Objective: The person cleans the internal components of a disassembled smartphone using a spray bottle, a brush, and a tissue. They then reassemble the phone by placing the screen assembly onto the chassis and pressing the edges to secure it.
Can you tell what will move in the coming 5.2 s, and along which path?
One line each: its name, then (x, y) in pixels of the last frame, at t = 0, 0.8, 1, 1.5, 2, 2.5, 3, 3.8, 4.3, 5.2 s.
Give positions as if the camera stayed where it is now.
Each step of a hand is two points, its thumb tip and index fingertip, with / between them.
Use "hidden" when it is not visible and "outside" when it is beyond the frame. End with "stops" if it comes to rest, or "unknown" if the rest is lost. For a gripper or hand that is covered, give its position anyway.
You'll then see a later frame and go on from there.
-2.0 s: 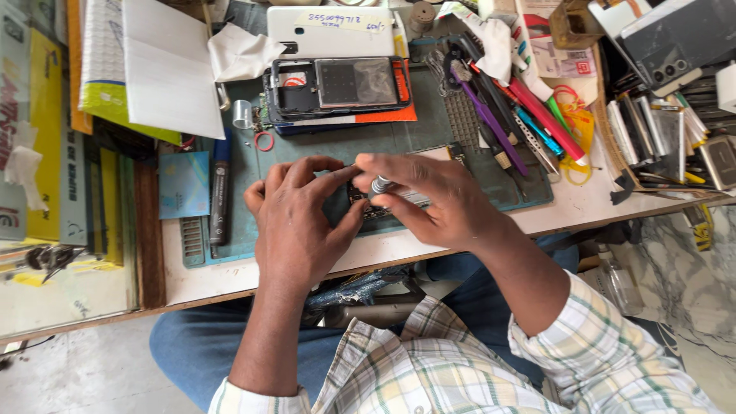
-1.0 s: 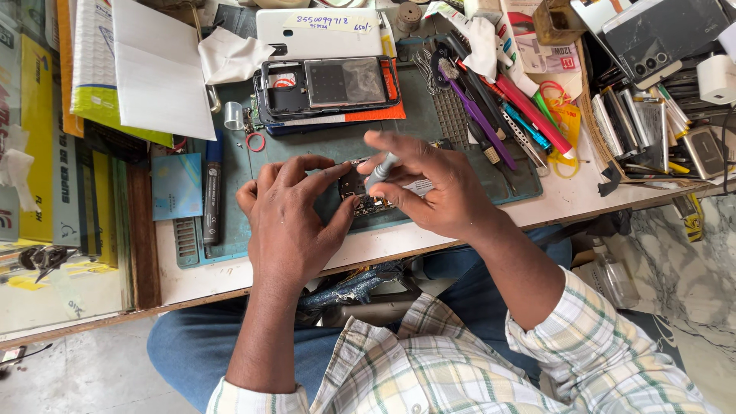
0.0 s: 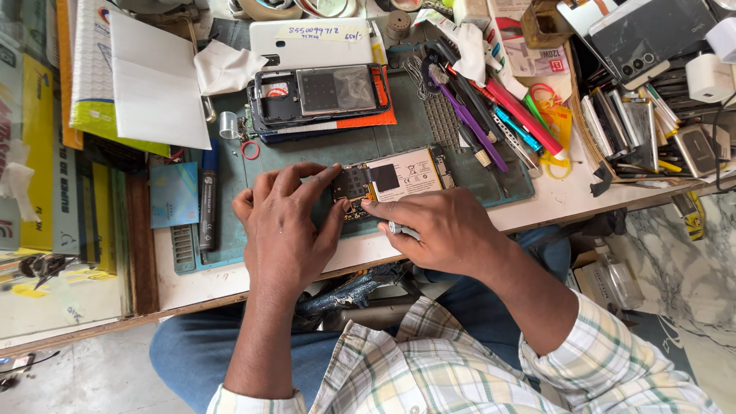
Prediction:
silver precision screwdriver: (401, 229) (396, 195) (411, 171) (376, 83) (379, 76) (397, 73) (409, 62) (479, 144) (475, 154) (466, 155)
black phone midframe cover with copper panel: (320, 94) (320, 94) (320, 94) (321, 95) (323, 99) (322, 92) (321, 85) (387, 163) (396, 177) (388, 180)
left hand: (342, 204)/(334, 167) (352, 205)/(341, 174) (356, 207)/(341, 174) (356, 207)/(338, 173) (355, 207)/(337, 176) (345, 204)/(335, 173) (345, 203)/(333, 172) (307, 202)/(306, 164) (374, 238)/(323, 157) (364, 228)/(325, 156)
right hand: (386, 234)/(366, 205) (369, 213)/(364, 169) (378, 187)/(372, 146) (366, 128)/(341, 58) (369, 134)/(340, 58) (393, 129)/(361, 55) (391, 117)/(365, 47) (456, 191)/(433, 134) (459, 199)/(433, 150) (446, 202)/(421, 144)

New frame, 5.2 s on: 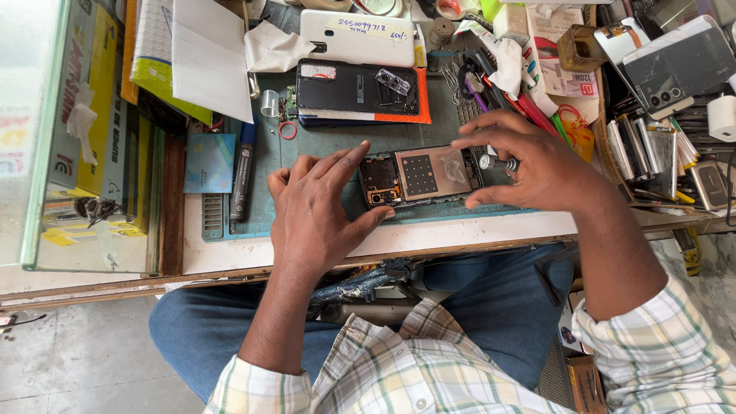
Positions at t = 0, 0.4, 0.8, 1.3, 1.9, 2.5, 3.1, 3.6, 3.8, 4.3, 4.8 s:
silver precision screwdriver: (497, 163) (434, 196) (429, 192) (426, 193) (446, 174) (471, 175) (472, 176) (474, 175) (474, 174) stops
left hand: (388, 219)/(362, 144) (389, 218)/(364, 143) (389, 219)/(364, 143) (389, 222)/(362, 144) (388, 219)/(363, 142) (385, 198)/(371, 148) (390, 220)/(370, 152) (387, 215)/(372, 154) (385, 215)/(370, 154) (384, 213)/(370, 153) (378, 213)/(382, 153)
right hand: (470, 206)/(455, 147) (414, 223)/(401, 181) (416, 217)/(404, 176) (417, 219)/(403, 181) (423, 209)/(405, 156) (455, 211)/(435, 149) (459, 210)/(438, 156) (455, 216)/(440, 158) (453, 215)/(440, 158) (452, 211)/(440, 153) (458, 217)/(434, 150)

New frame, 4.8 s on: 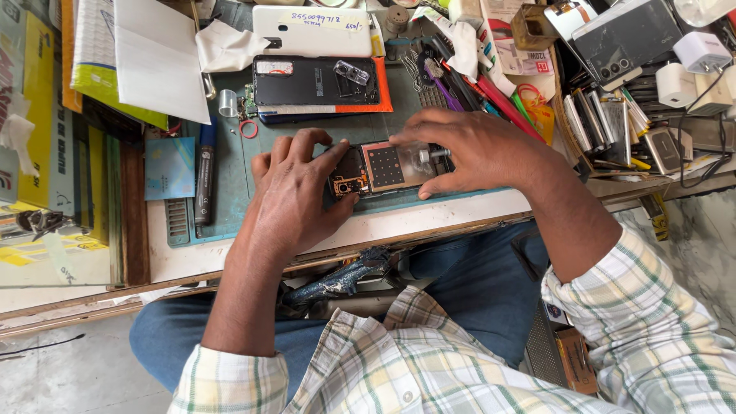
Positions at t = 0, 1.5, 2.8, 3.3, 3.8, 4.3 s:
silver precision screwdriver: (434, 154) (426, 177) (421, 178) (427, 170) (449, 169) (449, 165)
opened smartphone body: (389, 168) (382, 156) (381, 160) (390, 160) (402, 153) (396, 154)
black phone midframe cover with copper panel: (389, 164) (382, 151) (381, 157) (390, 155) (402, 147) (395, 149)
left hand: (348, 206)/(345, 145) (362, 176)/(353, 142) (372, 171)/(379, 146) (367, 166)/(389, 142) (352, 167)/(385, 143) (355, 170)/(375, 147)
right hand: (426, 202)/(397, 138) (403, 175)/(391, 152) (400, 170)/(394, 146) (401, 173)/(401, 145) (451, 152)/(419, 134) (456, 155)/(420, 130)

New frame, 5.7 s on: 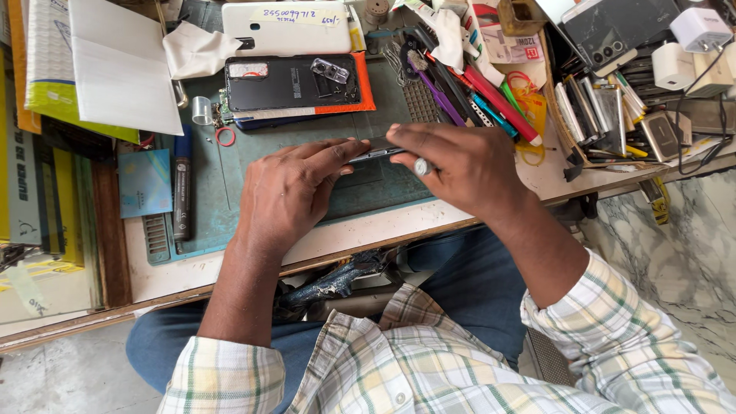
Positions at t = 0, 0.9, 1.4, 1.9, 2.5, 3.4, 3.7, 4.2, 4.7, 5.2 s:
silver precision screwdriver: (423, 167) (410, 174) (396, 170) (383, 170) (372, 176) (382, 158) (403, 151) (400, 153) (399, 138) (390, 106)
opened smartphone body: (378, 153) (368, 152) (358, 155) (347, 153) (338, 154) (344, 147) (355, 143) (357, 144) (356, 136) (361, 147)
black phone midframe cover with copper panel: (378, 148) (368, 150) (358, 153) (347, 151) (338, 152) (344, 144) (355, 139) (357, 141) (355, 129) (361, 143)
left hand: (339, 166)/(365, 141) (340, 162)/(363, 137) (346, 164)/(358, 139) (349, 160)/(341, 143) (348, 160)/(342, 143) (332, 156)/(332, 141) (332, 157)/(339, 133) (339, 153)/(350, 130) (332, 140)/(329, 123) (338, 157)/(342, 137)
right hand: (396, 163)/(392, 136) (396, 154)/(386, 138) (378, 162)/(374, 145) (370, 163)/(364, 149) (376, 164)/(353, 149) (364, 155)/(348, 132) (373, 152)/(374, 129) (373, 146)/(375, 135) (363, 139)/(372, 120) (372, 140)/(376, 132)

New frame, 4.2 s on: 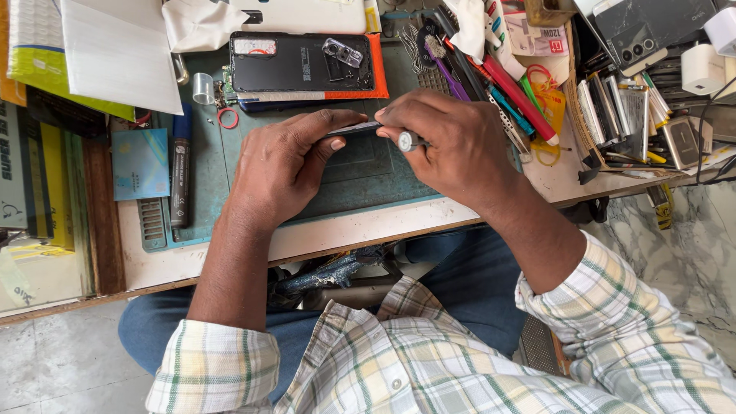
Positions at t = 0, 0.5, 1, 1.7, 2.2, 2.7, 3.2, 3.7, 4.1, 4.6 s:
silver precision screwdriver: (409, 140) (409, 124) (402, 90) (424, 105) (466, 203) (477, 216) (488, 207) (486, 206) (485, 209) (484, 219)
opened smartphone body: (366, 128) (364, 119) (369, 131) (375, 126) (407, 153) (433, 168) (437, 162) (434, 164) (435, 168) (435, 171)
black phone midframe cover with copper panel: (366, 124) (364, 112) (369, 128) (375, 120) (407, 147) (433, 165) (438, 158) (435, 161) (435, 165) (435, 169)
left hand: (346, 136)/(359, 112) (339, 122)/(337, 104) (344, 140)/(350, 120) (339, 132)/(343, 113) (377, 148)/(344, 94) (414, 162)/(380, 119) (432, 166)/(375, 121) (430, 167)/(376, 123) (425, 166)/(382, 124) (417, 160)/(387, 125)
right hand: (382, 131)/(385, 120) (372, 123)/(382, 104) (380, 125)/(386, 117) (399, 138)/(399, 109) (448, 193)/(438, 158) (450, 199)/(451, 170) (451, 197)/(459, 167) (453, 198)/(457, 166) (451, 201)/(455, 167) (454, 204)/(457, 173)

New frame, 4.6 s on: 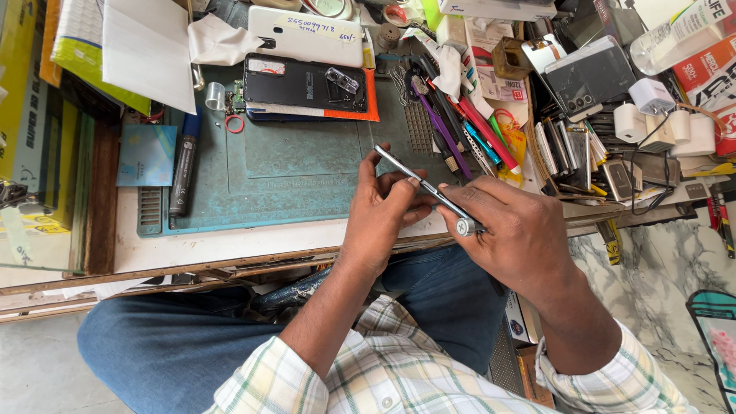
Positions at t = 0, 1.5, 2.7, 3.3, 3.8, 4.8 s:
silver precision screwdriver: (468, 227) (479, 203) (469, 201) (507, 199) (489, 236) (480, 203)
opened smartphone body: (425, 187) (426, 182) (427, 180) (421, 196) (417, 183) (409, 182)
black phone midframe cover with copper panel: (425, 185) hidden hidden (424, 191) (416, 186) (408, 188)
left hand: (411, 177)/(382, 148) (419, 158)/(379, 153) (415, 156)/(381, 153) (402, 168)/(379, 129) (394, 160)/(380, 122) (385, 187)/(378, 176)
right hand: (443, 214)/(446, 187) (443, 200)/(447, 168) (440, 196)/(441, 159) (462, 198)/(464, 161) (452, 227)/(455, 210) (444, 197)/(448, 183)

